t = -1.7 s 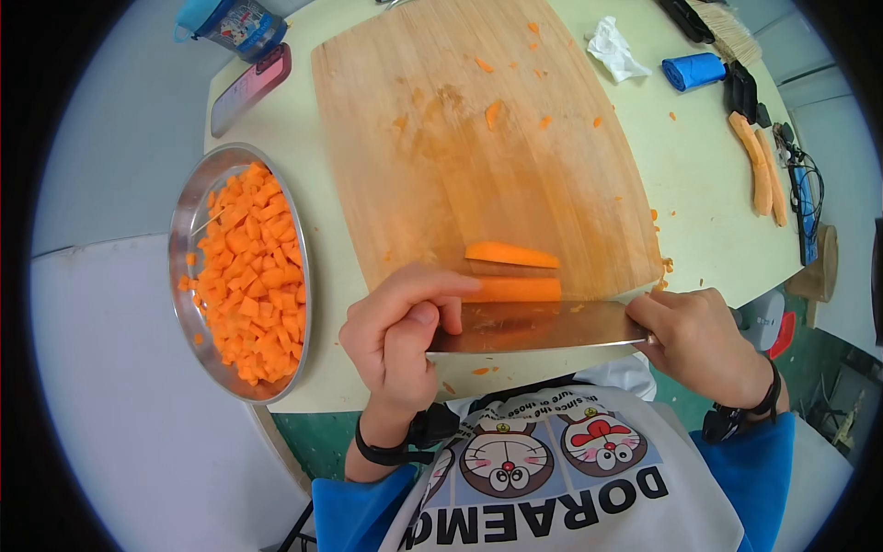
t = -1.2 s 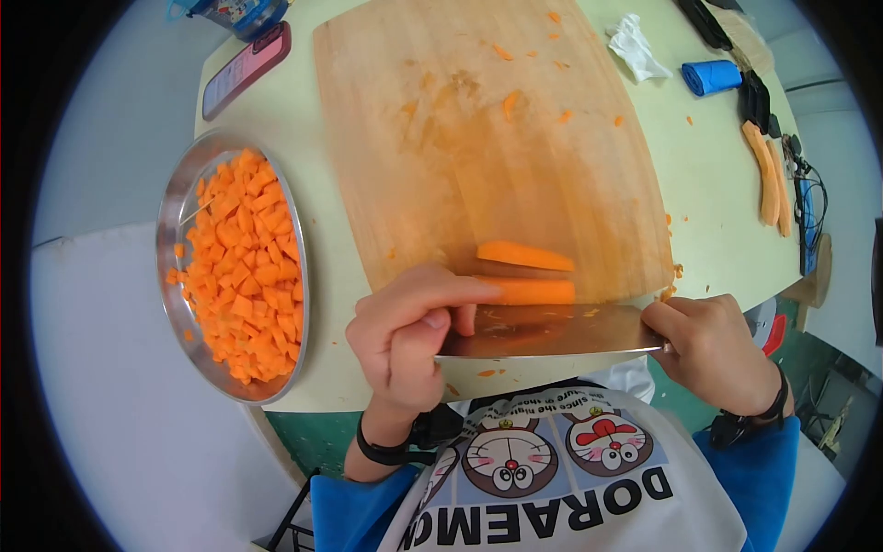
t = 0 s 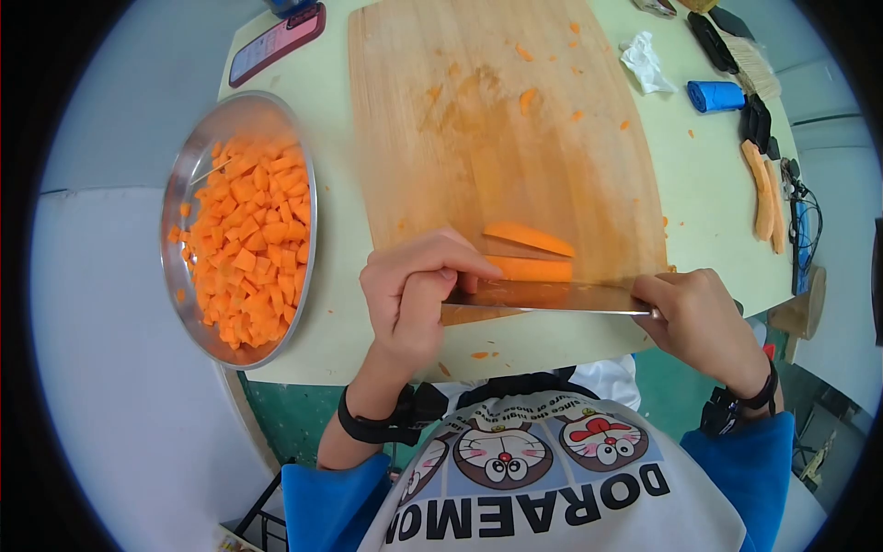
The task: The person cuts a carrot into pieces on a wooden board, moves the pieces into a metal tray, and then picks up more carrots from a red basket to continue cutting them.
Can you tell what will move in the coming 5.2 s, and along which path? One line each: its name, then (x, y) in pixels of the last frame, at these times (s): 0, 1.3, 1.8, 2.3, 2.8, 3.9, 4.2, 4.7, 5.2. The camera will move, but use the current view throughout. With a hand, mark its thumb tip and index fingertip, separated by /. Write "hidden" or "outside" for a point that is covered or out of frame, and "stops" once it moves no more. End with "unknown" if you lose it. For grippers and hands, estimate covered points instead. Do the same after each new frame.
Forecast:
steel cleaver: (555, 297) (582, 249) (691, 207) (680, 228) (620, 234) (577, 254) (571, 254) (564, 248) (559, 247)
peeled carrot section: (527, 268) (527, 268) (519, 242) (511, 245) (514, 246) (513, 252) stops
left hand: (447, 284)/(487, 272) (453, 344)/(420, 274) (516, 278)/(512, 218) (517, 302)/(493, 224) (509, 305)/(486, 234) (523, 283)/(498, 236) (526, 282)/(497, 238) stops
right hand: (636, 320)/(647, 306) (666, 321)/(689, 326) (733, 302)/(740, 312) (719, 303)/(726, 317) (681, 299)/(696, 305) (650, 327)/(666, 323) (648, 326)/(665, 324) (649, 321)/(667, 320) (647, 320)/(666, 317)

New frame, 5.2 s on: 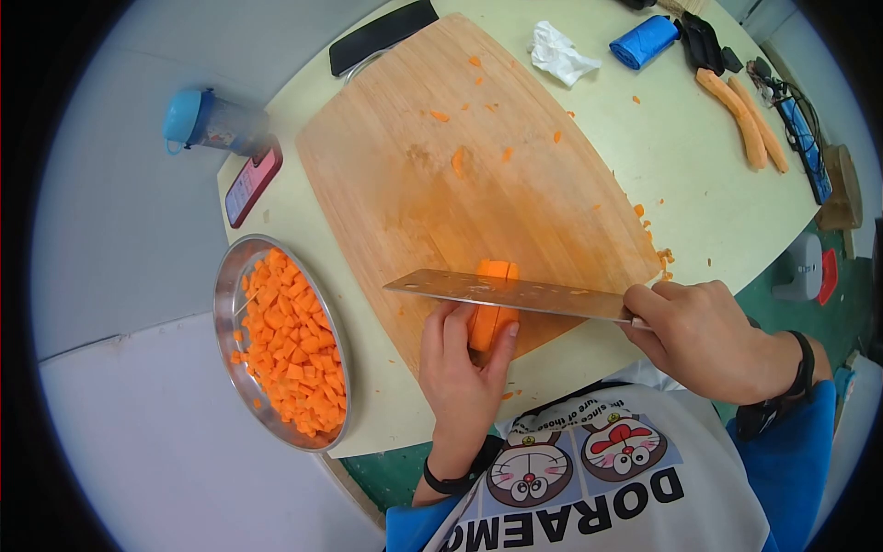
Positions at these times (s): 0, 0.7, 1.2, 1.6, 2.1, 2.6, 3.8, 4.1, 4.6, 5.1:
steel cleaver: (519, 294) (512, 294) (510, 299) (508, 292) (497, 286) (498, 314) (521, 314) (520, 317) (523, 321) (522, 324)
peeled carrot section: (493, 309) (491, 310) (492, 309) (491, 304) (492, 306) (490, 323) (492, 325) (491, 328) (485, 342) (482, 343)
left hand: (509, 327)/(472, 305) (503, 326)/(473, 308) (506, 327)/(477, 311) (505, 325)/(477, 305) (508, 329)/(476, 302) (506, 348)/(465, 318) (501, 336)/(472, 323) (506, 339)/(474, 322) (497, 337)/(475, 329) (502, 347)/(479, 325)
right hand: (629, 330)/(650, 319) (625, 334)/(644, 318) (623, 340)/(642, 323) (620, 331)/(635, 311) (605, 321)/(623, 310) (614, 355)/(635, 345) (632, 355)/(649, 345) (634, 360)/(651, 348) (642, 363)/(651, 350) (635, 368)/(649, 349)

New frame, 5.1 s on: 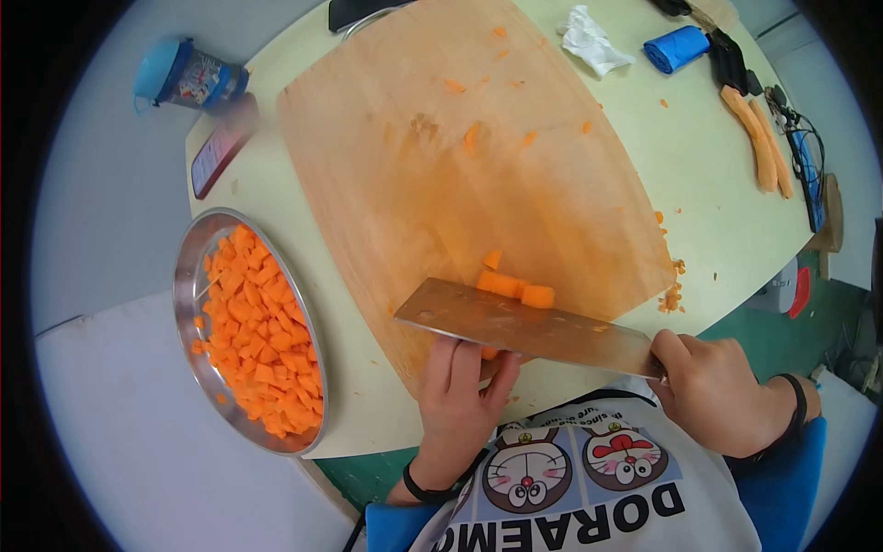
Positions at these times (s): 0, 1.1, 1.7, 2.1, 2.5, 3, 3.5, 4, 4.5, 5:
steel cleaver: (533, 330) (500, 321) (490, 332) (487, 337) (485, 335) (465, 327) (450, 307) (475, 349) (478, 338) (482, 353)
peeled carrot section: (491, 352) (495, 335) (486, 348) (482, 352) (487, 347) (492, 341) (498, 335) (488, 353) (494, 345) hidden
right hand: (650, 382)/(668, 365) (624, 377)/(643, 366) (612, 383)/(635, 368) (608, 386)/(632, 371) (616, 380)/(630, 365) (589, 366)/(609, 353) (579, 354)/(598, 339) (616, 396)/(626, 382) (611, 389)/(631, 373) (613, 395)/(630, 381)

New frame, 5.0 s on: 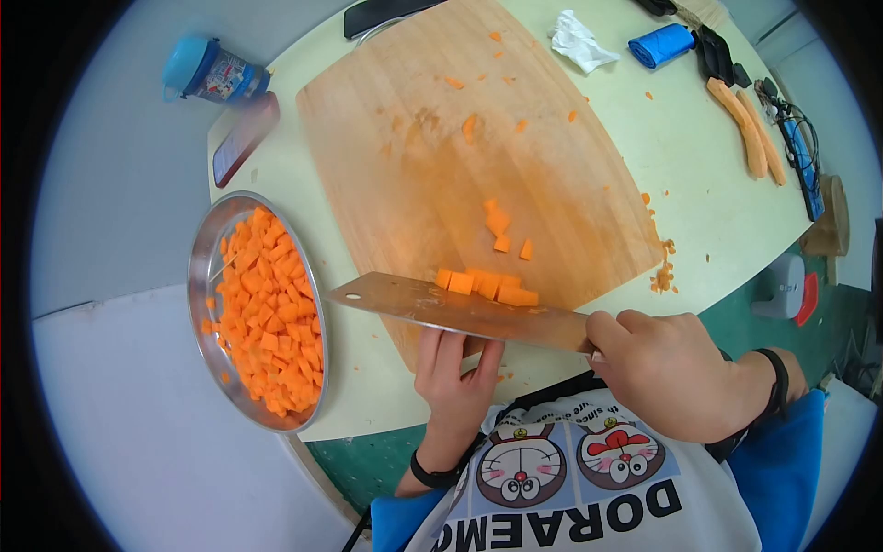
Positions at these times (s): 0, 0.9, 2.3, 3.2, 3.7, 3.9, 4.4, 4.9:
steel cleaver: (472, 315) (473, 323) (471, 298) (494, 272) (487, 333) (497, 329) (526, 331) (534, 332)
peeled carrot section: hidden hidden (485, 321) (480, 308) (501, 301) stops
left hand: (493, 330)/(471, 310) (489, 336)/(473, 314) (497, 333)/(473, 312) (497, 335)/(459, 312) (380, 297)/(377, 248) (400, 281)/(418, 261) (425, 299)/(455, 277) (410, 303)/(460, 270)
right hand: (601, 360)/(616, 344) (612, 362)/(618, 342) (586, 340)/(591, 318) (606, 322)/(631, 322) (618, 366)/(632, 355) (624, 365)/(637, 351) (653, 365)/(660, 351) (652, 374)/(662, 351)

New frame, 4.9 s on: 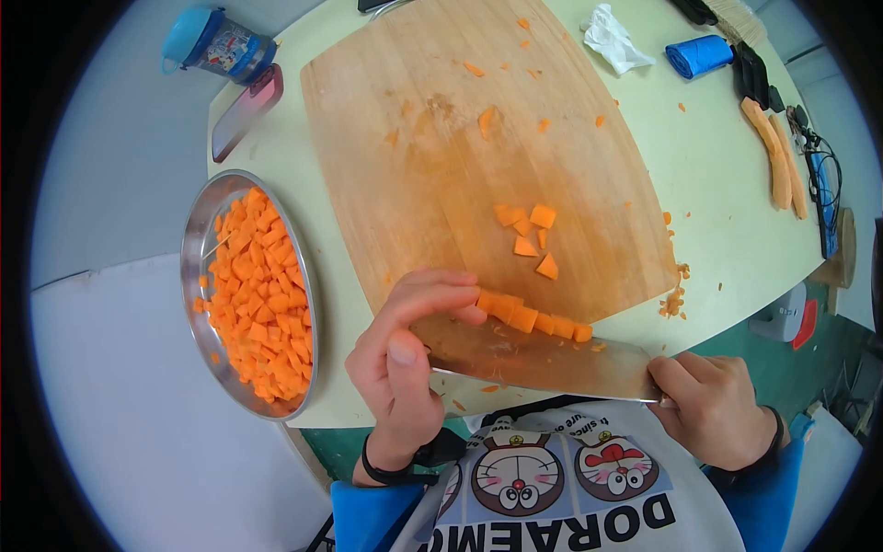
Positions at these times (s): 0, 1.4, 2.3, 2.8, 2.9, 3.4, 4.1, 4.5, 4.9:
steel cleaver: (538, 362) (536, 346) (526, 324) (527, 327) (528, 322) (528, 321) (526, 277) (548, 282) (566, 291)
peeled carrot section: (513, 315) (513, 315) (513, 315) (488, 329) (493, 328) (492, 321) (486, 313) stops
freshly cut carrot chunks: (528, 240) (528, 240) (528, 240) (528, 240) (528, 240) (528, 240) (510, 208) (522, 195) (517, 197)
left hand: (406, 336)/(465, 291) (420, 301)/(460, 321) (394, 357)/(346, 299) (501, 336)/(475, 326) (503, 337)/(476, 326) (501, 335)/(475, 331) (485, 368)/(460, 370) (486, 260)/(397, 138) (513, 213)/(447, 115)
right hand: (650, 406)/(665, 386) (653, 388)/(667, 373) (639, 373)/(662, 366) (632, 373)/(656, 368) (637, 364)/(661, 359) (632, 360)/(652, 356) (645, 314)/(663, 306) (661, 299)/(689, 297) (662, 307)/(695, 298)

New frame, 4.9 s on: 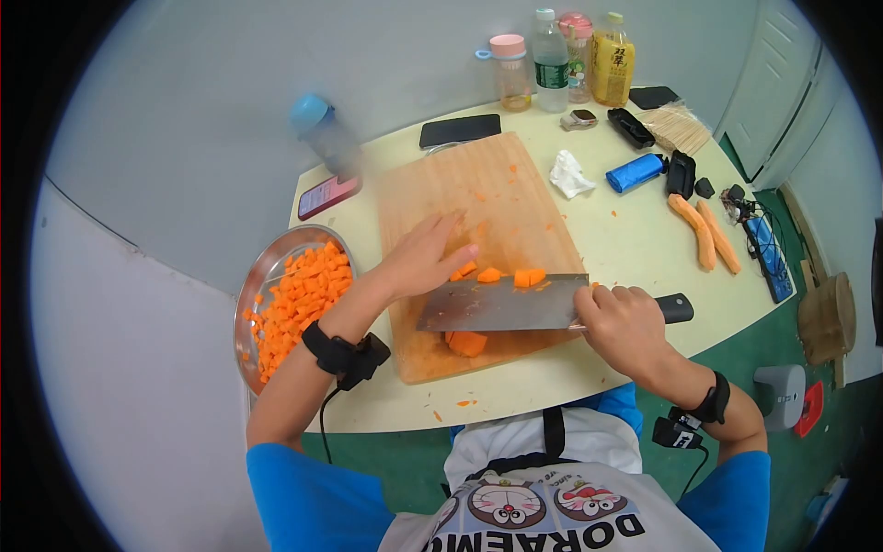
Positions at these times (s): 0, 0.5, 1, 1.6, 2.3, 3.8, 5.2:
steel cleaver: (508, 304) (507, 303) (500, 309) (508, 305) (456, 341) (469, 339) (473, 342)
freshly cut carrot chunks: (497, 275) (526, 272) (528, 274) (482, 280) stops
left hand: (482, 261)/(459, 217) (513, 271)/(491, 204) (515, 278)/(495, 209) (390, 233)/(413, 231) (386, 291)/(411, 289) (404, 287)/(429, 282) (408, 310)/(431, 307)
right hand: (575, 319)/(594, 307) (574, 320)/(593, 306) (571, 325)/(589, 308) (583, 336)/(598, 336) (545, 383)/(549, 375) (557, 386)/(555, 367) (558, 387)/(554, 366)

